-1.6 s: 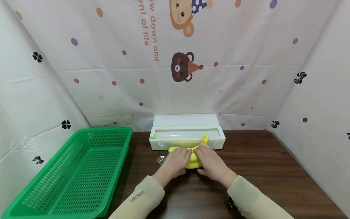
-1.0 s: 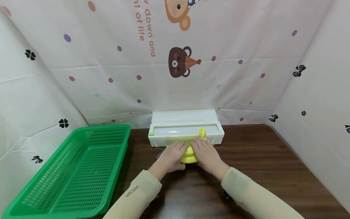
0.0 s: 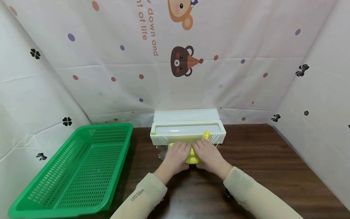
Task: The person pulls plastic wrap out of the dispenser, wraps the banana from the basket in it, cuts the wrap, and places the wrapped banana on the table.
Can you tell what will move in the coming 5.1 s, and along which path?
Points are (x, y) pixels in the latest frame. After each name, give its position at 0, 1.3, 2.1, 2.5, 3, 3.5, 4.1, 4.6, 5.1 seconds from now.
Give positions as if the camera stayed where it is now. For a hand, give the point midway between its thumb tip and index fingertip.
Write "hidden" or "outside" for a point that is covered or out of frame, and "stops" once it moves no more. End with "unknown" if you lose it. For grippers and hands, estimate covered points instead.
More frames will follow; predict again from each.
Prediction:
yellow banana bunch: (192, 154) (192, 158) (193, 164) stops
clear plastic wrap sheet: (189, 145) (189, 148) (190, 151) stops
left hand: (189, 156) (191, 163) (192, 169) stops
right hand: (198, 158) (200, 164) (201, 170) (200, 171) (199, 172) (196, 170) (198, 172) (198, 171) (198, 169)

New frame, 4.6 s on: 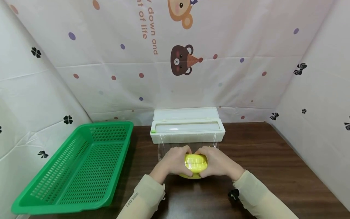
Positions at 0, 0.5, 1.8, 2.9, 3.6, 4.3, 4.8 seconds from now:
yellow banana bunch: (195, 164) (194, 162) (194, 159) (193, 157) (191, 156) stops
left hand: (193, 167) (192, 165) (189, 162) (189, 159) (189, 157) stops
right hand: (197, 168) (197, 166) (197, 159) (195, 160) (196, 157) stops

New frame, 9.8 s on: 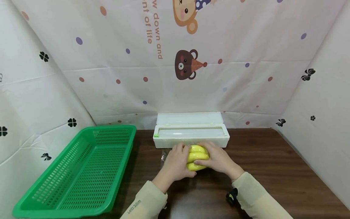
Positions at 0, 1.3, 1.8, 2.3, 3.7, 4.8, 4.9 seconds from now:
left hand: (194, 162) (191, 159) (191, 158) stops

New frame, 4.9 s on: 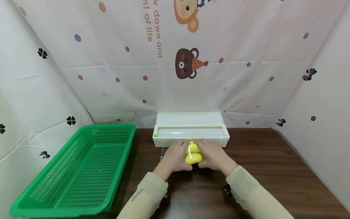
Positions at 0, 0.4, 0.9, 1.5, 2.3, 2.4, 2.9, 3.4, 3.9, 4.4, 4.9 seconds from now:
yellow banana bunch: (193, 154) (193, 155) (193, 156) (193, 158) (194, 160) (194, 161) (194, 161) (194, 161) (194, 162) (194, 163) (193, 165)
clear plastic wrap sheet: (192, 147) (192, 147) (192, 147) (192, 148) (192, 150) (192, 151) (192, 152) stops
left hand: (192, 156) (192, 157) (192, 159) (192, 163) (192, 164) (192, 164) (191, 164) (190, 163) (190, 165) stops
right hand: (197, 154) (197, 154) (197, 157) (198, 160) (198, 162) (199, 162) (200, 162) (201, 163) stops

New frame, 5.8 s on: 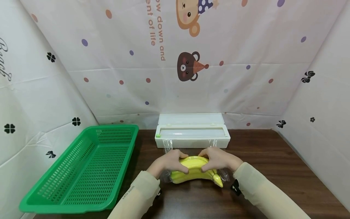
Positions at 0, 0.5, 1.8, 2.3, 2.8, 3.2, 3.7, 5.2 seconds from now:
left hand: (189, 165) (188, 165) (187, 162) (188, 161) (184, 153) (180, 149) (175, 147) (168, 142)
right hand: (202, 167) (200, 163) (197, 161) (197, 160) (197, 156) (199, 151) (204, 146) (225, 138)

